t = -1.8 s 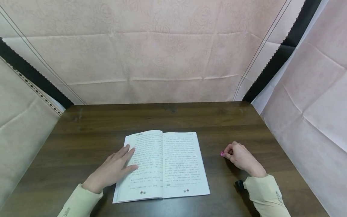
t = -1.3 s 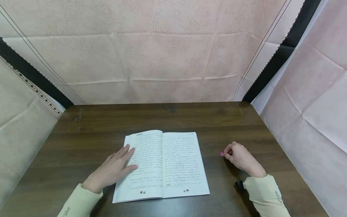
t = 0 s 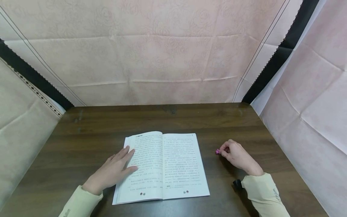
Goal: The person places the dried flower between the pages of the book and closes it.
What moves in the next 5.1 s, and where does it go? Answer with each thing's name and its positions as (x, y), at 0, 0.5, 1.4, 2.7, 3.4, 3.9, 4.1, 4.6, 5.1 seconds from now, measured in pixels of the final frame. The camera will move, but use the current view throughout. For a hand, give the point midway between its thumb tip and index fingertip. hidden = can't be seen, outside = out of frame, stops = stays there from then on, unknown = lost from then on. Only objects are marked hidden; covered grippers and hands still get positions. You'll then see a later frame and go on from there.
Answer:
pink dried flower: (218, 151) (208, 151) (194, 152) (189, 154) stops
right hand: (220, 153) (208, 152) (195, 153) (189, 156) (188, 157) (188, 157) (188, 157) (187, 155) (194, 151)

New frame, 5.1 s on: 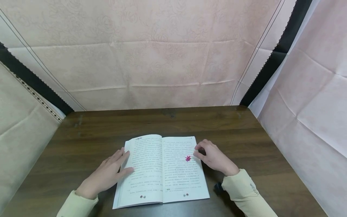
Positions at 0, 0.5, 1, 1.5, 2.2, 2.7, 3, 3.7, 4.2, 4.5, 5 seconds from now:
book with yellow cover: (162, 170) (162, 170) (162, 170) (162, 170) (162, 170) (161, 170) (161, 170) (163, 168) (168, 166) (176, 167) (180, 169)
left hand: (130, 160) (123, 160) (124, 166) (128, 166) (128, 162) (123, 159) (120, 155) (122, 146) (137, 151) (151, 159) (165, 170)
right hand: (194, 153) (200, 150) (200, 153) (198, 158) unknown

